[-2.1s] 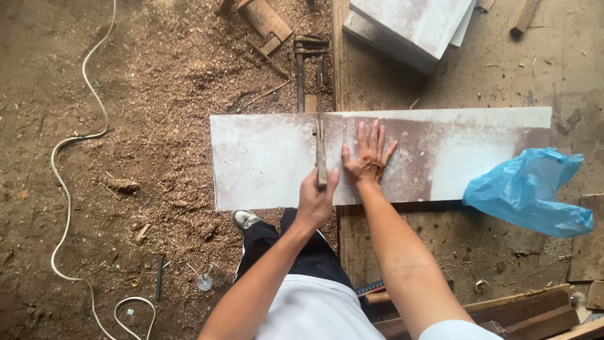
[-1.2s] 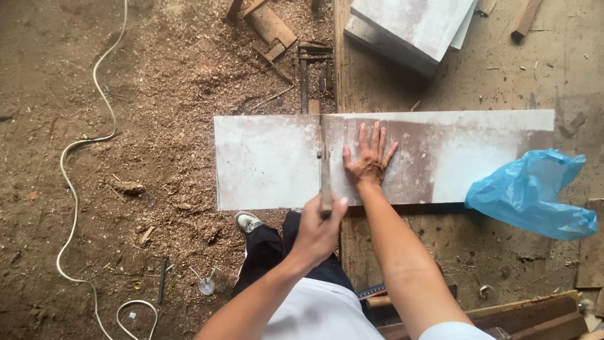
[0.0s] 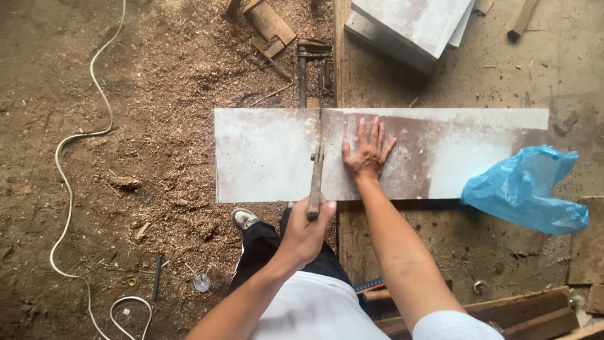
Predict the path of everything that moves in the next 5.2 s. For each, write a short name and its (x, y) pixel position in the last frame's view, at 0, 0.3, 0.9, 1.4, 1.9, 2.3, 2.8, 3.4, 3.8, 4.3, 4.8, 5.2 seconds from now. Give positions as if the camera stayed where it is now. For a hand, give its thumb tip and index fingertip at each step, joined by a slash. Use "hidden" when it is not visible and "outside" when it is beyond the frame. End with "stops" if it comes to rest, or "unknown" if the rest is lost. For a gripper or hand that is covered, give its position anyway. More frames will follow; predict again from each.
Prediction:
hand saw with wooden handle: (318, 162) (319, 134) (320, 124) (332, 162) (324, 135) (323, 142) (329, 154) (325, 160) (329, 125) (337, 129) (324, 141) (328, 144)
left hand: (334, 204)/(327, 218) (334, 148)/(332, 162) (336, 141)/(331, 157) (355, 206)/(349, 219) (338, 153)/(330, 169) (339, 166)/(335, 182) (347, 190)/(344, 199) (341, 200)/(335, 212) (344, 148)/(340, 161) (354, 144)/(351, 156) (338, 169)/(336, 183) (342, 172)/(338, 184)

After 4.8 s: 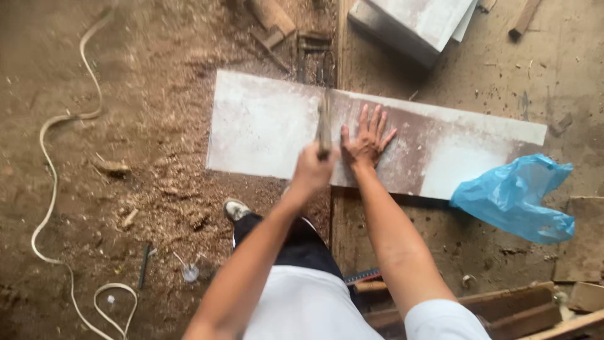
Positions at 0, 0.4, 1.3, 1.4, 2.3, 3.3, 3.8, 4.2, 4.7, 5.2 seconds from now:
hand saw with wooden handle: (325, 123) (330, 125) (326, 145) (329, 125) (332, 93) (325, 152) (326, 135) (324, 146) (325, 145) (319, 137)
long white and brown board: (377, 144) (376, 148) (375, 145) (376, 141) (373, 144) (377, 144) (378, 144) (371, 148) (377, 151) (385, 156)
left hand: (338, 152)/(334, 166) (342, 154)/(337, 167) (338, 183)/(330, 197) (341, 150)/(334, 165) (346, 108)/(343, 122) (339, 197)/(327, 211) (340, 175)/(332, 187) (341, 182)/(329, 195) (341, 173)/(335, 187) (338, 157)/(335, 170)
right hand: (344, 128)/(367, 106) (344, 127)/(367, 107) (343, 126)/(367, 104) (344, 125)/(368, 105) (343, 126)/(367, 106) (343, 129)/(366, 107) (344, 123)/(371, 105) (343, 123)/(369, 104) (341, 119)/(365, 100) (334, 138)/(351, 113)

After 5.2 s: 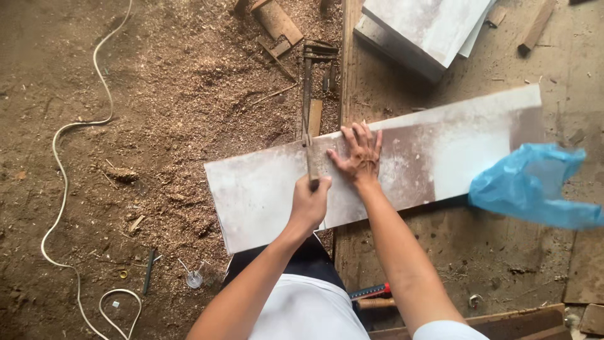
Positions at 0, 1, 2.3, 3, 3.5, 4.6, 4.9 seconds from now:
hand saw with wooden handle: (311, 156) (321, 106) (328, 102) (326, 124) (323, 113) stops
long white and brown board: (379, 168) (371, 151) (377, 152) (380, 152) (378, 156) (370, 165) (369, 161)
left hand: (330, 176)/(327, 188) (338, 122)/(333, 135) (342, 123)/(340, 135) (338, 147)/(339, 161) (336, 128)/(333, 141) (230, 126)/(215, 116) (240, 136)/(238, 135)
right hand: (329, 152)/(345, 127) (333, 153)/(352, 125) (336, 151)/(355, 125) (337, 150)/(356, 125) (336, 154)/(357, 128) (312, 132)/(319, 143) (318, 132)/(326, 130)

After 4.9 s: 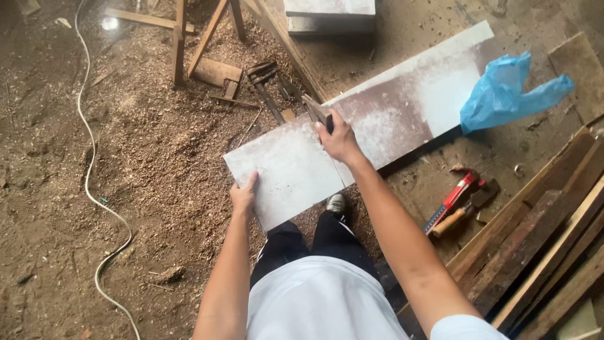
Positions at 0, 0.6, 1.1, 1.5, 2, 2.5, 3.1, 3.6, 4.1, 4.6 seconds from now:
hand saw with wooden handle: (317, 110) (338, 143) (338, 144) (309, 98) (325, 125) (340, 153) (347, 153) (338, 146) (319, 119) (329, 152)
right hand: (320, 128)/(325, 123) (345, 161)/(350, 183) (347, 164)/(350, 183) (307, 104)/(316, 125) (322, 133)/(328, 152) (346, 170)/(352, 182) (358, 177)/(356, 190) (346, 166)/(349, 181) (314, 128)/(320, 148) (331, 173)/(339, 190)

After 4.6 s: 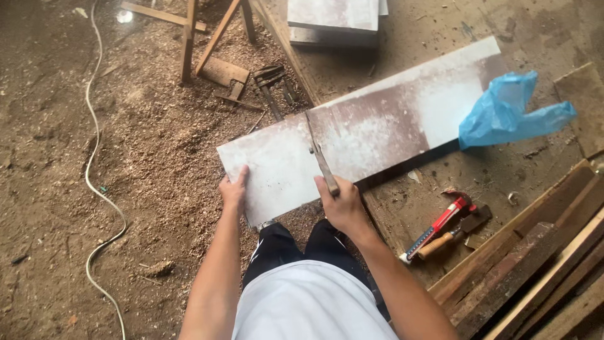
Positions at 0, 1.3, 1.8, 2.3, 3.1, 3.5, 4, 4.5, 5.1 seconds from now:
hand saw with wooden handle: (319, 158) (320, 124) (334, 157) (311, 118) (320, 144) (321, 136) (339, 179) (322, 155) (323, 135)
right hand: (319, 180)/(327, 197) (324, 139)/(329, 158) (340, 182)/(345, 199) (305, 126)/(315, 145) (316, 159)/(324, 175) (319, 150)/(325, 167) (344, 206)/(348, 225) (321, 172)/(328, 189) (319, 149)/(323, 169)

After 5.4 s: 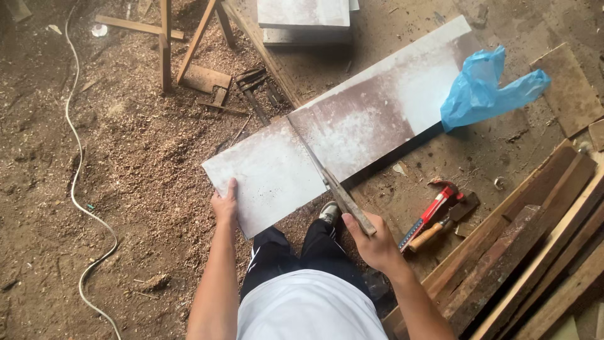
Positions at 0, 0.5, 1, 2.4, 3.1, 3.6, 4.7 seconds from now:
hand saw with wooden handle: (332, 182) (301, 138) (299, 132) (304, 161) (312, 151) (321, 160) (315, 157)
right hand: (344, 213)/(351, 230) (301, 155)/(313, 175) (295, 143)/(304, 159) (308, 183)/(316, 199) (320, 172)/(326, 189) (335, 186)/(341, 203) (320, 177)/(328, 196)

